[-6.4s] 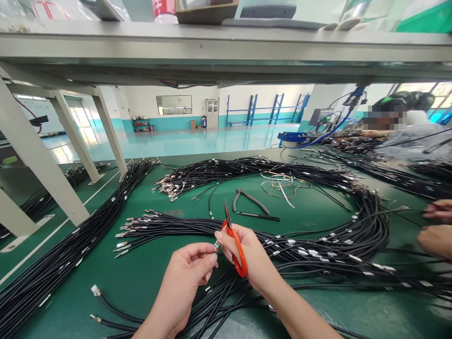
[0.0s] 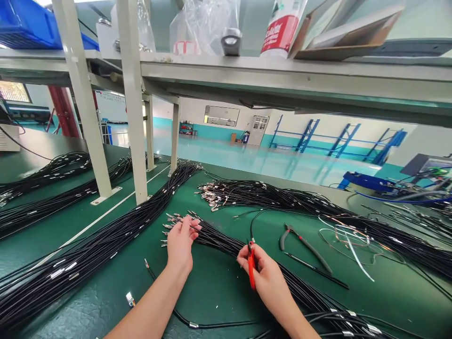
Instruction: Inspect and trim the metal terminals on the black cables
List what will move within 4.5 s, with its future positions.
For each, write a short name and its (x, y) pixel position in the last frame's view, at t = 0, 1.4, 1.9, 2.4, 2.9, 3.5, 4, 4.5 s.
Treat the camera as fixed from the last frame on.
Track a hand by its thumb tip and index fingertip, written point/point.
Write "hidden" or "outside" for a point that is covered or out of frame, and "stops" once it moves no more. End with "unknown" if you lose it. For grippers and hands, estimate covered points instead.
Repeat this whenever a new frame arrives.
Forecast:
orange-handled pliers: (251, 266) (270, 266) (273, 265) (273, 264) (269, 266) (273, 267) (276, 266) (277, 265)
black cable with metal terminal: (205, 237) (238, 313) (236, 311) stops
left hand: (190, 216)/(193, 217) (256, 269)/(245, 275) (257, 273)/(244, 268) (255, 268)/(246, 268) (255, 268)/(243, 260) (253, 269)/(244, 258) (253, 267)/(243, 264) (252, 268)/(242, 265)
right hand: (240, 257)/(242, 260) (257, 254)/(256, 254) (258, 253)/(259, 255) (256, 252)/(258, 253) (258, 256)/(257, 255) (260, 253)/(260, 257) (259, 253)/(261, 254) (259, 253)/(259, 252)

